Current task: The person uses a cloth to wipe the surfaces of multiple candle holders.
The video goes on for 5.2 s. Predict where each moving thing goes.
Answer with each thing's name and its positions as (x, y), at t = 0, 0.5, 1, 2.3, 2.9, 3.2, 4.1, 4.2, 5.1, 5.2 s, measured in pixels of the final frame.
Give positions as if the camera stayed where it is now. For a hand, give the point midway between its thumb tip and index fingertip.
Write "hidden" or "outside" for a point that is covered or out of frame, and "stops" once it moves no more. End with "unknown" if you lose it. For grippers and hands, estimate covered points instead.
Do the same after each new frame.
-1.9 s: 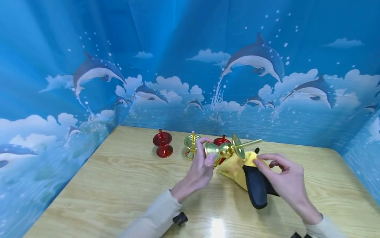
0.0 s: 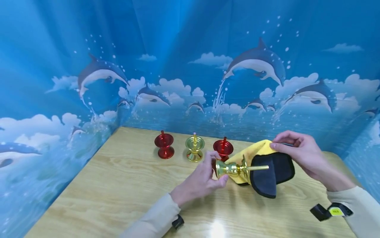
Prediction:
gold candle holder: (235, 169) (234, 163) (239, 162) (249, 169) (256, 160) (253, 155) stops
yellow and dark gray cloth: (262, 166) (269, 166) (265, 173) (301, 167) (324, 169) (320, 170) (304, 180) stops
left hand: (225, 170) (224, 166) (231, 165) (250, 168) (254, 161) (251, 157) (231, 165) (224, 161) (226, 150) (226, 150)
right hand: (270, 145) (281, 146) (269, 151) (325, 145) (358, 149) (350, 150) (322, 162) (320, 164) (312, 166) (312, 166)

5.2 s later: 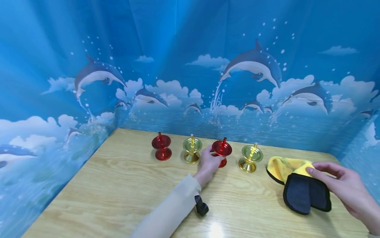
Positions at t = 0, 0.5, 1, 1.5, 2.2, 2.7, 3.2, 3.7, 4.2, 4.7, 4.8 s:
red candle holder: (222, 151) (228, 156) (223, 163) (228, 168) (226, 170) (217, 170) (212, 169) (221, 176) (219, 175) stops
yellow and dark gray cloth: (298, 182) (297, 179) (300, 177) (263, 185) (244, 185) (251, 184) (249, 183) (246, 192) (246, 195) stops
left hand: (223, 152) (230, 157) (224, 164) (231, 170) (229, 175) (219, 172) (215, 171) (225, 177) (221, 176) stops
right hand: (309, 167) (311, 167) (320, 160) (273, 171) (242, 170) (251, 166) (249, 172) (231, 181) stops

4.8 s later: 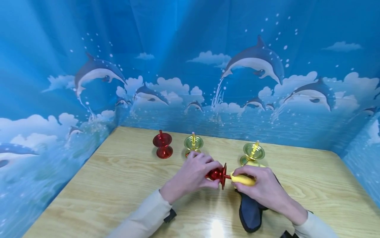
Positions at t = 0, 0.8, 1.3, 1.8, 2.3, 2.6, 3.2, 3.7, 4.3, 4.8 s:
red candle holder: (218, 174) (214, 172) (221, 181) (219, 179) (220, 178) (219, 172) (208, 163) (214, 167) (210, 164) (214, 166)
yellow and dark gray cloth: (249, 194) (250, 194) (255, 188) (245, 188) (246, 188) (244, 188) (252, 181) (244, 184) (239, 186) (233, 186)
left hand: (222, 176) (216, 173) (223, 182) (222, 182) (224, 180) (221, 173) (211, 164) (216, 167) (212, 166) (216, 167)
right hand: (233, 181) (237, 179) (242, 166) (231, 170) (232, 171) (232, 167) (249, 157) (233, 167) (229, 168) (223, 165)

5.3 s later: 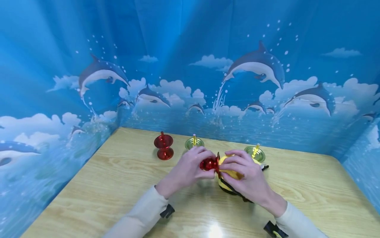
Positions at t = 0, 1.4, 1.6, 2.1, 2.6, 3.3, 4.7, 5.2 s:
red candle holder: (211, 164) (213, 167) (212, 167) (214, 171) (219, 164) (218, 154) (222, 154) (221, 151)
yellow and dark gray cloth: (232, 176) (235, 183) (228, 179) (237, 184) (243, 185) (241, 181) (234, 179) (232, 178)
left hand: (216, 167) (219, 171) (218, 172) (219, 175) (212, 162) (214, 157) (220, 159) (215, 149)
right hand: (219, 172) (221, 174) (220, 178) (227, 179) (237, 169) (241, 157) (236, 155) (233, 157)

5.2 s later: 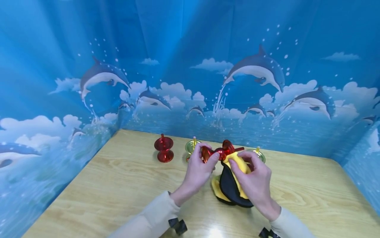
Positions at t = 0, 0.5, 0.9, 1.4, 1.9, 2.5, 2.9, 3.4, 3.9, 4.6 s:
red candle holder: (221, 153) (221, 155) (225, 159) (216, 160) (221, 166) (231, 178) (230, 182) (233, 183) (224, 174) (220, 177)
yellow and dark gray cloth: (232, 180) (232, 183) (236, 186) (248, 182) (272, 174) (253, 185) (252, 189) (251, 192) (250, 178) (245, 187)
left hand: (216, 151) (215, 152) (222, 163) (212, 156) (214, 158) (227, 169) (228, 175) (229, 174) (219, 163) (220, 165)
right hand: (233, 159) (234, 165) (239, 161) (257, 154) (279, 146) (244, 163) (234, 171) (234, 172) (246, 152) (233, 166)

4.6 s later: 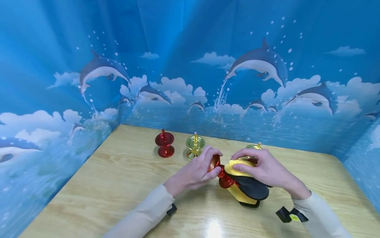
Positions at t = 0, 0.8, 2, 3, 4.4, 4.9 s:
red candle holder: (221, 173) (223, 175) (216, 159) (218, 167) (227, 181) (227, 176)
yellow and dark gray cloth: (246, 183) (264, 170) (232, 175) (238, 181) (247, 189) (245, 182)
left hand: (221, 161) (219, 164) (219, 156) (221, 164) (226, 177) (221, 168)
right hand: (234, 162) (273, 136) (225, 172) (227, 174) (229, 178) (236, 164)

